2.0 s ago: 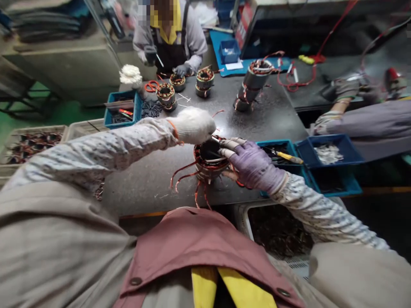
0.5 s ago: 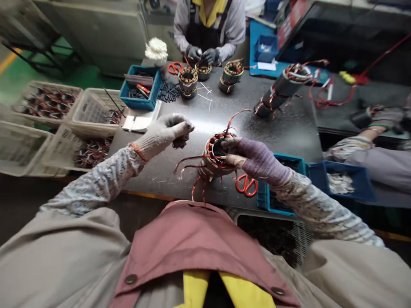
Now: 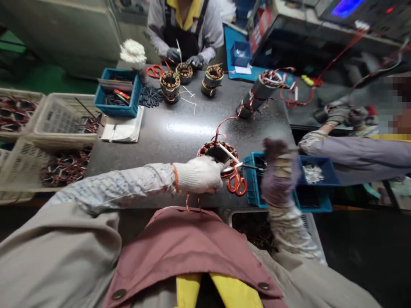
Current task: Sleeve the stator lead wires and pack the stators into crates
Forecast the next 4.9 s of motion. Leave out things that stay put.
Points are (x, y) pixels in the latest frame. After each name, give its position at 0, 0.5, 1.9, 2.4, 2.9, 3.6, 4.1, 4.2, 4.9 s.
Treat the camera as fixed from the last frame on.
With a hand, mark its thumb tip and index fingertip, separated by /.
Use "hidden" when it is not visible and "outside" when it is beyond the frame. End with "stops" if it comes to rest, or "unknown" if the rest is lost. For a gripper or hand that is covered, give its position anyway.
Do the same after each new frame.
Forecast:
copper-wound stator with lead wires: (216, 161) (178, 150) (164, 167) stops
copper-wound stator with lead wires: (207, 173) (207, 173) (212, 168) (203, 167) (208, 168) (205, 153) (173, 141) (175, 145) (173, 145)
left hand: (210, 189)/(213, 183) (180, 146)/(181, 152) (225, 166)/(220, 168) (201, 158)/(201, 148) (215, 173)/(209, 173) (206, 164)/(204, 165) (181, 155)/(179, 154) (178, 150)/(178, 150) (220, 174)/(209, 178)

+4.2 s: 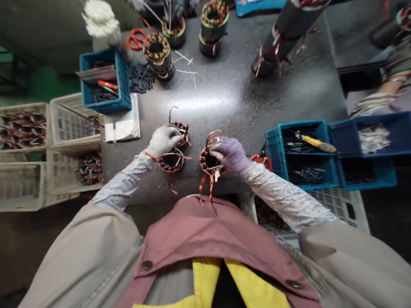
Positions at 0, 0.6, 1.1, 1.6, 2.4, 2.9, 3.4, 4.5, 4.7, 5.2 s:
copper-wound stator with lead wires: (212, 160) (217, 161) (215, 161) (221, 164) (204, 120) (195, 126) stops
copper-wound stator with lead wires: hidden hidden hidden hidden (212, 159) (209, 161) (210, 161) (212, 158) (209, 160) (194, 154)
left hand: (183, 140)/(183, 140) (236, 164)/(223, 168) (212, 168)/(209, 162) (253, 185)/(248, 187) (212, 120)/(213, 122) (202, 137)/(201, 137) (214, 160)/(210, 160) (208, 168)/(207, 168) (215, 172)/(209, 174) (204, 177)/(207, 175)
right hand: (210, 150)/(209, 151) (220, 166)/(216, 155) (219, 170)/(217, 157) (231, 164)/(226, 153) (228, 158)/(226, 155) (210, 149)/(207, 148) (215, 170)/(214, 161) (215, 173)/(213, 162) (213, 170)/(211, 163) (190, 148)/(189, 151)

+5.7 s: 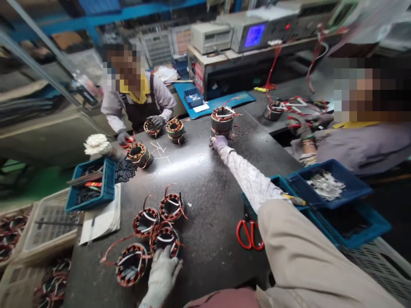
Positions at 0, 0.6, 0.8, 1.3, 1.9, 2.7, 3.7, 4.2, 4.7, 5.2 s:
copper-wound stator with lead wires: (217, 132) (211, 152) (209, 184) (216, 245) (217, 250) (200, 249) (217, 249) (214, 255) (211, 254) (209, 252)
copper-wound stator with lead wires: (217, 146) (213, 166) (213, 195) hidden hidden hidden hidden hidden hidden hidden
copper-wound stator with lead wires: (218, 156) (215, 176) (213, 202) hidden hidden hidden hidden hidden hidden hidden
black insulating sleeve: hidden hidden hidden hidden hidden (232, 244) (226, 235) (227, 238) (228, 240) (229, 242)
left hand: (175, 260)/(175, 265) (194, 182)/(193, 187) (210, 182)/(206, 184) (205, 241)/(199, 237) (210, 240)/(206, 235) (214, 241)/(208, 232) (209, 242)/(204, 234) (211, 242)/(208, 235) (212, 243)/(209, 235) (213, 245)/(208, 241)

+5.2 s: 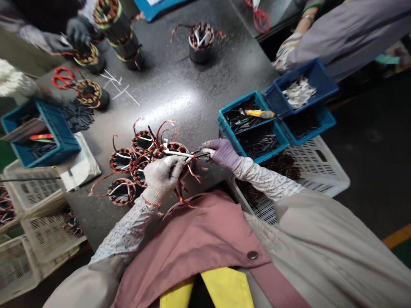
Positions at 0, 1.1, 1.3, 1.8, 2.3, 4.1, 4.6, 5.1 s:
right hand: (202, 151)/(200, 150) (204, 156)/(199, 150) (195, 155)/(192, 157) (249, 148)/(246, 146) (245, 145)/(245, 147) (201, 166)/(198, 166) unknown

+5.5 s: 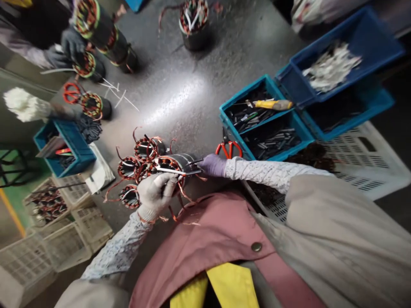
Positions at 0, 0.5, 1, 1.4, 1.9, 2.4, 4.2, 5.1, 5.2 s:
copper-wound stator with lead wires: (170, 169) (167, 168) (174, 170) (171, 169) (171, 169) (173, 171) (173, 164) (164, 134) (164, 135)
black insulating sleeve: (194, 172) (192, 169) (195, 164) hidden hidden hidden hidden (168, 120) (168, 120)
left hand: (175, 178)/(175, 178) (174, 177)/(176, 175) (159, 168)/(172, 161) (156, 174)/(156, 151) (160, 177)/(163, 176) (156, 172)/(158, 167) (189, 193)/(187, 183) (153, 120)/(158, 123) (133, 125)/(140, 126)
right hand: (199, 170)/(198, 172) (197, 165)/(198, 170) (191, 170)/(189, 159) (188, 183)/(176, 170) (185, 183)/(174, 168) (185, 185)/(174, 170) unknown

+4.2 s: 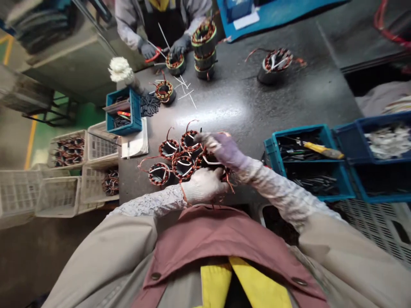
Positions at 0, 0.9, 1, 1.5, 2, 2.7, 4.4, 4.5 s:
copper-wound stator with lead wires: (211, 161) (213, 134) stops
copper-wound stator with lead wires: hidden (213, 169) (211, 169) (211, 169) (214, 171) (216, 172) (190, 112) (184, 118)
left hand: (223, 190)/(221, 182) (215, 118)/(216, 123) (204, 114)/(206, 118) (195, 164)/(198, 155) (222, 168)/(216, 169) (210, 194)/(214, 178) (196, 115)/(195, 116) (192, 121)/(191, 121)

